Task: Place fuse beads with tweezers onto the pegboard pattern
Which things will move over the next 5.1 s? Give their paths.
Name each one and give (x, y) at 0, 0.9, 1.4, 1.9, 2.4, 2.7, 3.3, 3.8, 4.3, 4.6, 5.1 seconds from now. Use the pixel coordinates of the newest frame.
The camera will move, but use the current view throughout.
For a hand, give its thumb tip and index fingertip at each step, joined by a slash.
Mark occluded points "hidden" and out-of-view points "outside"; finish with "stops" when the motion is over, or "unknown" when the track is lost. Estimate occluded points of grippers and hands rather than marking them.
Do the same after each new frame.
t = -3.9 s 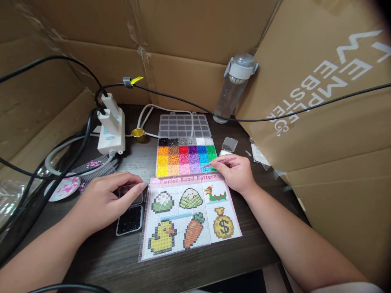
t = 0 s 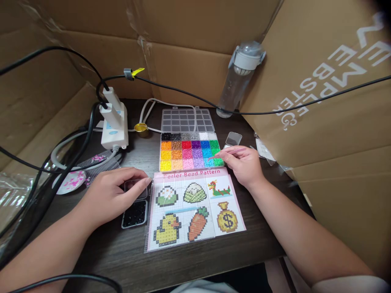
pink tweezers: (226, 153) (211, 191) (215, 184) (214, 184) (226, 154) stops
right hand: (219, 155)/(217, 157) (203, 199)/(202, 198) (205, 194)/(204, 192) (206, 190)/(205, 190) (219, 153)/(217, 155) stops

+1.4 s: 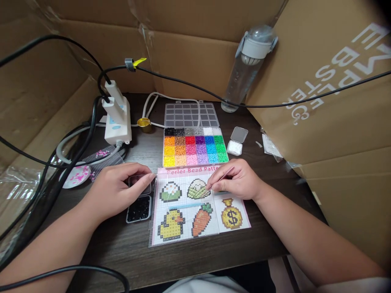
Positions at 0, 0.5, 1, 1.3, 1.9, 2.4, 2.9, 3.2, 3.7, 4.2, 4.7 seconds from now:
pink tweezers: (219, 180) (218, 180) (230, 149) (230, 148) (230, 148) (230, 149) (230, 149) (230, 149) (231, 148) (220, 179) (215, 183)
right hand: (209, 189)/(207, 188) (210, 186)/(208, 185) (223, 147)/(221, 150) (224, 147)/(221, 150) (224, 149)/(222, 151) (223, 148)/(221, 150) (223, 149)/(221, 152) (223, 148)/(222, 151) (224, 148)/(222, 150) (211, 187)/(209, 187) (207, 192)/(205, 191)

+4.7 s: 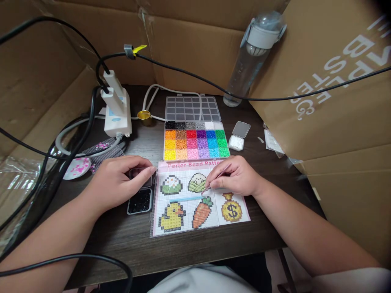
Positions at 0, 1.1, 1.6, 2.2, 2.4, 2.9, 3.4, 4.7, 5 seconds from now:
pink tweezers: (216, 177) (231, 141) (231, 141) (231, 142) (230, 143) (216, 179) (216, 180) (229, 141) (230, 142)
right hand: (208, 186)/(206, 185) (228, 139)/(225, 142) (225, 140)/(222, 144) (225, 140)/(222, 144) (225, 144)/(222, 148) (209, 186)/(207, 185) (210, 186)/(208, 185) (222, 141)/(220, 145) (222, 141)/(220, 145)

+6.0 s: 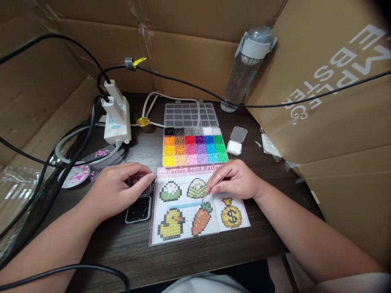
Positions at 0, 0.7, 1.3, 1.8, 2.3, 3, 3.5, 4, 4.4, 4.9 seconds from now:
pink tweezers: (216, 184) (217, 183) (217, 183) (216, 187) (216, 183) (243, 140) (269, 135) (273, 133) (263, 134) (248, 128)
right hand: (210, 193)/(209, 190) (211, 193)/(208, 190) (212, 192)/(209, 190) (211, 197)/(207, 194) (209, 192)/(206, 189) (241, 134)/(237, 140) (269, 123)/(264, 130) (265, 125)/(266, 128) (257, 127)/(258, 131) (240, 121)/(238, 124)

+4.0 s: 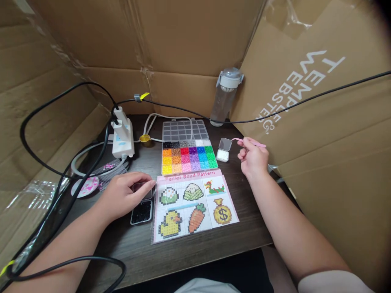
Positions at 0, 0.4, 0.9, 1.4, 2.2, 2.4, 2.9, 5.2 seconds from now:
pink tweezers: (250, 142) (243, 144) (228, 140) (211, 139) (203, 143) (203, 145) (213, 140) (269, 202)
right hand: (243, 137)/(245, 139) (237, 139)/(239, 141) (222, 135)/(221, 137) (204, 138)/(201, 135) (198, 141)/(197, 139) (199, 142)/(197, 138) (211, 139)/(208, 131) (239, 224)/(240, 194)

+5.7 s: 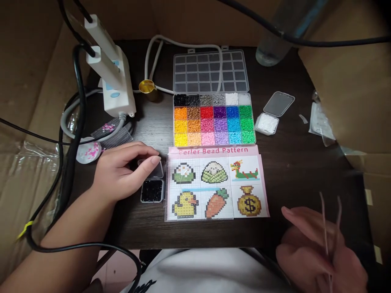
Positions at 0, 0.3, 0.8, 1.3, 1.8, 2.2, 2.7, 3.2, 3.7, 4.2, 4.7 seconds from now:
pink tweezers: (335, 230) (322, 226) outside (320, 115) (288, 121) (294, 117) (318, 108) outside (268, 149) (266, 150) (259, 153)
left hand: (157, 159)/(158, 158) (156, 159)/(158, 159) (154, 158)/(156, 161) (155, 156)/(157, 159) (157, 154)/(158, 156) (159, 153)/(158, 153) (159, 151)/(157, 152) (159, 150)/(158, 151) (159, 150)/(159, 151) (158, 152)/(157, 152) (159, 150)/(158, 149)

